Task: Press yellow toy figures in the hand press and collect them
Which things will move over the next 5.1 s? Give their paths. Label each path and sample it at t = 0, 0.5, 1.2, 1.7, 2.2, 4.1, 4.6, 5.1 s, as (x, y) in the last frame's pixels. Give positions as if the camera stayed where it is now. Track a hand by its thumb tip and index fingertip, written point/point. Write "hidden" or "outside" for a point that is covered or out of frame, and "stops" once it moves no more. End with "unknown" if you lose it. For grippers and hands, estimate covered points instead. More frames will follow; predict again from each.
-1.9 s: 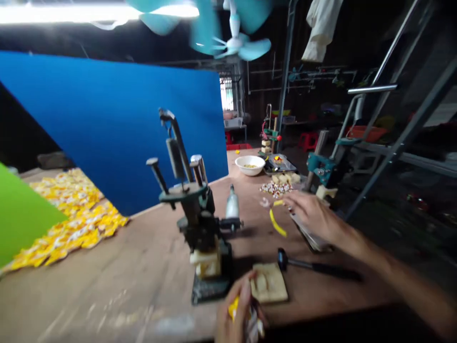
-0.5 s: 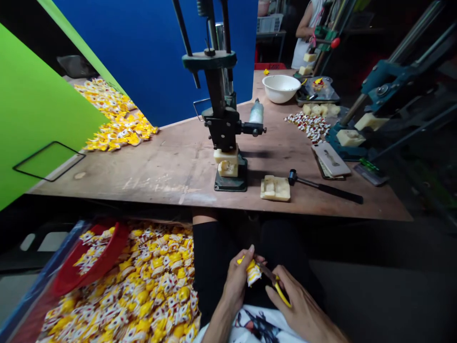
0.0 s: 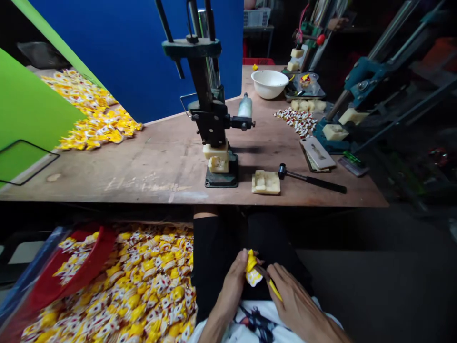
yellow-handled pliers: (270, 283) (262, 288) (265, 301) (266, 304) (269, 296) hidden (301, 174) (301, 174)
yellow and white toy figure: (253, 269) (252, 267) (254, 279) (257, 284) (256, 269) hidden hidden (259, 193)
small yellow toy head shell: hidden hidden hidden hidden (262, 258) hidden (276, 153) (276, 153)
left hand: (248, 251)/(255, 256) (245, 250)/(256, 264) (250, 256)/(254, 285) (257, 259)/(255, 286) (261, 251)/(262, 269) unknown
right hand: (271, 288)/(264, 269) (263, 294)/(256, 277) (266, 305)/(265, 305) (269, 303)/(267, 304) (268, 298)/(262, 277) unknown

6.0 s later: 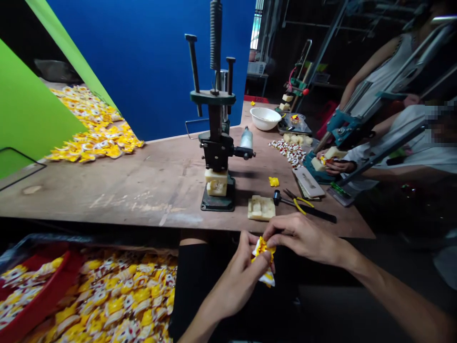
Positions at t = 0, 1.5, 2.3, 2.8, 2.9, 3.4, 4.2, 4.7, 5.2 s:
yellow and white toy figure: (264, 261) (264, 260) (266, 267) (258, 241) (257, 241) (258, 228) (256, 237) (248, 241) (243, 263)
small yellow toy head shell: (273, 181) (273, 181) (273, 181) (271, 180) (272, 181) (266, 220) (257, 235) (248, 238) (245, 260)
left hand: (267, 250)/(263, 250) (260, 239)/(257, 220) (268, 239)/(277, 233) (256, 222)/(263, 228) (254, 221)/(261, 225) (244, 223)/(253, 213) (269, 262)/(254, 220) (255, 243)/(236, 214) (263, 279)/(236, 216)
right hand: (265, 242)/(263, 244) (267, 240)/(266, 241) (263, 249)/(266, 249) (273, 185)/(269, 178) (273, 183)/(269, 177) (261, 231)/(262, 218) (259, 245)/(260, 231) (263, 248)/(250, 237) (257, 264)/(249, 248)

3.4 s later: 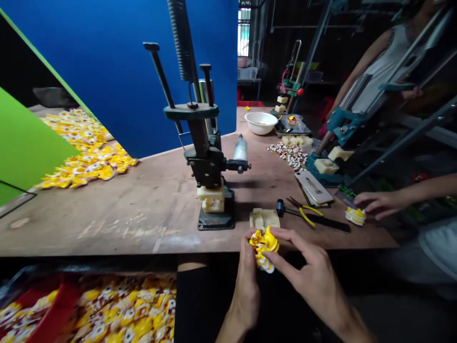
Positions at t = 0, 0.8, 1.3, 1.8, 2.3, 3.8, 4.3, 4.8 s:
yellow and white toy figure: (263, 252) (261, 265) (252, 269) (248, 302) (243, 297) (210, 208) (211, 207) (186, 221)
small yellow toy head shell: (271, 240) (262, 263) (253, 266) (248, 301) (241, 296) hidden hidden hidden
hand press lever with white sleeve: (241, 150) (241, 150) (241, 150) (241, 150) (241, 150) (243, 145) (249, 145) (242, 154)
left hand: (245, 247)/(256, 230) (279, 298)/(258, 241) (261, 271)/(237, 233) (274, 325)/(236, 241) (260, 313)/(235, 240) (223, 207)/(194, 204) (222, 208)/(207, 203) (172, 227)/(180, 227)
right hand: (266, 256)/(267, 238) (266, 275)/(264, 258) (271, 278)/(254, 265) (264, 301)/(253, 280) (249, 299)/(239, 283) (272, 67)/(234, 124) (272, 62)/(246, 96) (249, 189)/(249, 182)

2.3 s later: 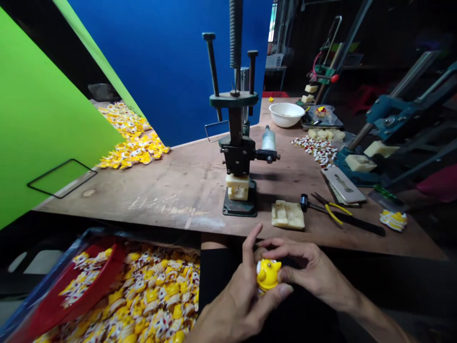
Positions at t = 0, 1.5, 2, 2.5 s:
yellow and white toy figure: (268, 274) (234, 194) (236, 193) (214, 204)
hand press lever with white sleeve: (268, 141) (278, 133) (286, 133) (273, 144)
left hand: (286, 290)/(261, 225) (247, 195)/(220, 189) (246, 195)/(232, 190) (202, 207)/(208, 208)
right hand: (274, 276)/(264, 263) (325, 47)/(272, 111) (325, 42)/(290, 80) (278, 178)/(277, 171)

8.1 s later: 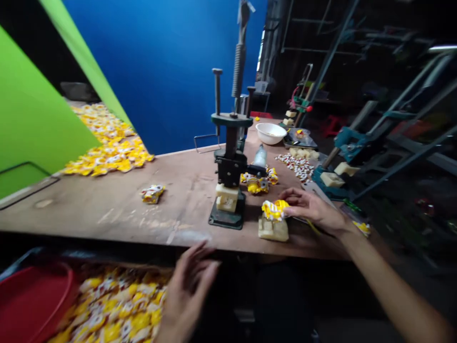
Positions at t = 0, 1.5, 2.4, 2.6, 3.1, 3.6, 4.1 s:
yellow and white toy figure: (276, 210) (224, 213) (246, 237) (245, 237) (190, 222) (163, 199) (163, 199)
yellow and white toy figure: hidden hidden (259, 188) (259, 188) (259, 188) (260, 190) (220, 226)
left hand: (215, 269)/(203, 248) (237, 208)/(212, 200) (244, 249)/(232, 228) (247, 251)/(234, 229) (184, 222)/(192, 224) (176, 206)/(153, 200) (228, 236)/(214, 223)
right hand: (286, 212)/(282, 199) (247, 203)/(247, 196) (256, 245)/(250, 224) (254, 248)/(249, 227) (263, 194)/(261, 181) (260, 197)/(258, 184) (260, 224)/(252, 208)

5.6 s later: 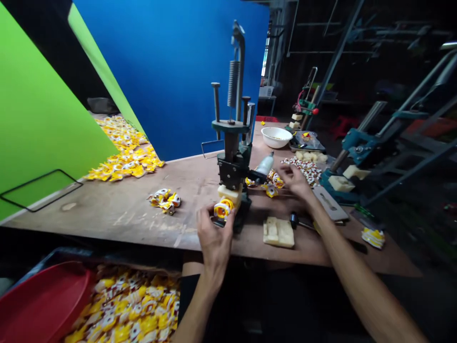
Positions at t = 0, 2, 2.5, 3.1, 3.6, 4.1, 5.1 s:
yellow and white toy figure: (224, 208) (172, 210) stops
yellow and white toy figure: (272, 187) hidden (228, 205) (184, 215) stops
yellow and white toy figure: hidden hidden (281, 179) (282, 200) (242, 238) (224, 206) (218, 209)

